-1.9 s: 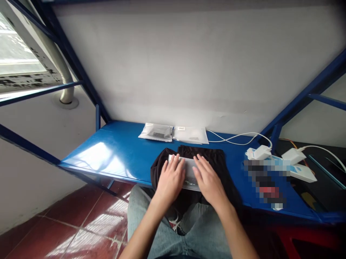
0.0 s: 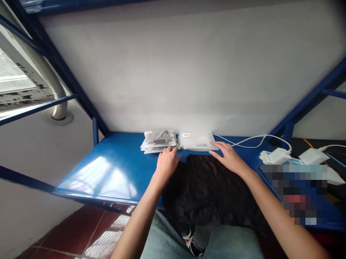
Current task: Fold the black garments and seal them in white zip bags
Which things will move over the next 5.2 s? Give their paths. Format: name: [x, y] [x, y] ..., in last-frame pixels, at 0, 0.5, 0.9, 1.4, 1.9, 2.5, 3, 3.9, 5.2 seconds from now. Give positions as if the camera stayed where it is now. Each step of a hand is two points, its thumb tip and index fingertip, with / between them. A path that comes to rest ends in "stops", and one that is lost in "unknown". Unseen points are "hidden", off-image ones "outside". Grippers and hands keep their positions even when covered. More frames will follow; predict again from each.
black garment: [208, 189] [216, 188] [218, 194] [220, 206] [219, 207] [217, 198] [213, 195] [213, 199] [235, 196]
left hand: [178, 154]/[176, 148] [196, 159]/[196, 155] [192, 177]/[204, 177] [190, 221]/[205, 210] [188, 201]/[193, 199] [185, 180]/[183, 181] [204, 181]/[205, 172] [158, 205]/[160, 194] [224, 185]/[228, 175]
right hand: [208, 152]/[207, 143] [236, 159]/[234, 158] [250, 190]/[242, 185] [269, 237]/[250, 213] [269, 233]/[250, 212] [249, 183]/[249, 183] [219, 192]/[215, 176] [173, 186]/[167, 182] [242, 185]/[230, 174]

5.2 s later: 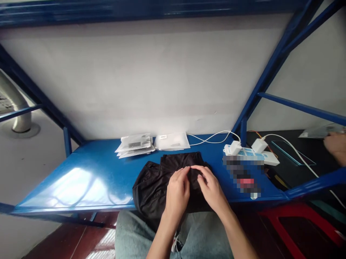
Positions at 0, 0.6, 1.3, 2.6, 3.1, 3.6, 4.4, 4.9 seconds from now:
white zip bag with small label: [172, 141] [172, 141] [174, 140] [164, 174] [163, 174] [164, 172] [165, 175] [170, 171]
black garment: [194, 186] [182, 181] [181, 184] [218, 176] [190, 190] [188, 190] [183, 193] [178, 183]
left hand: [185, 177]/[190, 168] [159, 171]/[164, 165] [161, 151]/[162, 151] [172, 187]/[171, 187] [169, 187]/[171, 191] [172, 191]/[174, 194] [174, 192]/[177, 193] [173, 192]/[172, 192]
right hand: [199, 175]/[191, 167] [199, 163]/[195, 158] [187, 140]/[187, 137] [217, 174]/[219, 161] [191, 183]/[183, 173] [187, 180]/[180, 169] [176, 173]/[175, 169] [171, 179]/[178, 161]

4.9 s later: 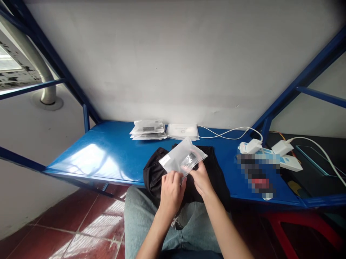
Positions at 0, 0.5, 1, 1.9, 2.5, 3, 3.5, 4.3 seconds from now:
white zip bag with small label: [183, 158] [189, 158] [187, 163] [184, 168] [185, 169] [185, 170] [171, 147] [146, 129]
left hand: [183, 178]/[182, 178] [181, 178]/[183, 181] [176, 183]/[177, 175] [156, 178]/[164, 180] [182, 167]/[182, 156] [177, 166]/[175, 154] [159, 144]/[158, 132] [144, 125]/[143, 120]
right hand: [183, 166]/[191, 150] [190, 156]/[200, 149] [204, 178]/[201, 172] [212, 180]/[207, 177] [185, 168]/[185, 156] [190, 167]/[193, 155] [176, 139]/[182, 129] [148, 128]/[150, 124]

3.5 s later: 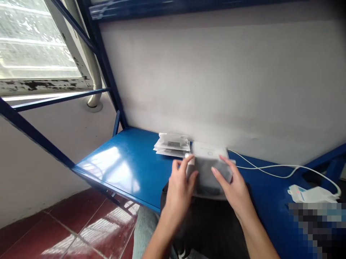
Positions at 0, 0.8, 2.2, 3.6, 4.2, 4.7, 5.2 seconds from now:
white zip bag with small label: [208, 176] [172, 142] [174, 139] stops
black garment: [208, 219] [208, 219] [260, 223] [246, 226] [235, 218] [227, 219] [259, 233]
left hand: [193, 168]/[193, 153] [171, 138]/[169, 133] [204, 203]/[214, 196] [194, 185]/[192, 185] [204, 201]/[210, 189] [161, 187]/[166, 179] [222, 201]/[225, 186]
right hand: [213, 166]/[219, 154] [173, 142]/[175, 138] [275, 238]/[261, 215] [269, 220]/[267, 207] [231, 217]/[229, 197] [172, 193]/[171, 178] [242, 210]/[232, 193]

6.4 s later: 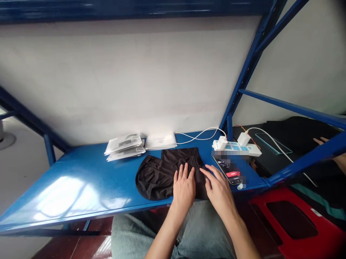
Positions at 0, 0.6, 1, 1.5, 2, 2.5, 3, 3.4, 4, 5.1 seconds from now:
white zip bag with printed logo: [161, 141] [161, 141] [160, 142] [160, 152] [161, 181] [161, 180] stops
black garment: [199, 180] [166, 181] [170, 181] [170, 181] [189, 180] [188, 178] [176, 188] [179, 191] [178, 192] [177, 195]
left hand: [192, 180]/[196, 168] [159, 184]/[156, 173] [159, 148]/[157, 144] [154, 163]/[158, 162] [170, 186]/[171, 188] [171, 185]/[171, 188] [169, 187]/[171, 187] [165, 184]/[167, 185] [168, 188]/[170, 191] [171, 190]/[171, 193]
right hand: [208, 179]/[199, 169] [186, 182]/[182, 171] [169, 139]/[171, 136] [185, 149]/[182, 146] [189, 173]/[190, 155] [191, 169]/[188, 157] [181, 176]/[175, 166] [182, 183]/[172, 179] [176, 181]/[172, 173] [173, 177]/[174, 168]

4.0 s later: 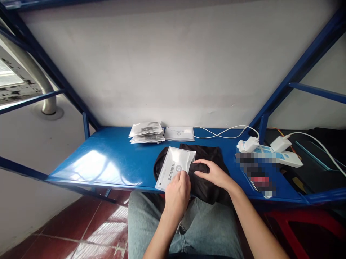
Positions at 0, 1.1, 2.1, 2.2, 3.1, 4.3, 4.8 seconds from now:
white zip bag with printed logo: [176, 168] [177, 169] [182, 167] [182, 168] [182, 168] [187, 174] [187, 173]
black garment: [203, 183] [200, 185] [188, 176] [188, 176] [185, 176] [184, 182] hidden
left hand: [186, 177]/[187, 181] [189, 180]/[189, 183] [187, 191]/[181, 176] [184, 193]/[182, 177] [176, 191]/[183, 179] [162, 185]/[168, 190] [193, 196]/[189, 166]
right hand: [195, 172]/[192, 164] [193, 168]/[193, 160] [187, 172]/[192, 158] [189, 169]/[193, 157] [183, 175]/[190, 160] [194, 187]/[189, 186] [190, 192]/[184, 176]

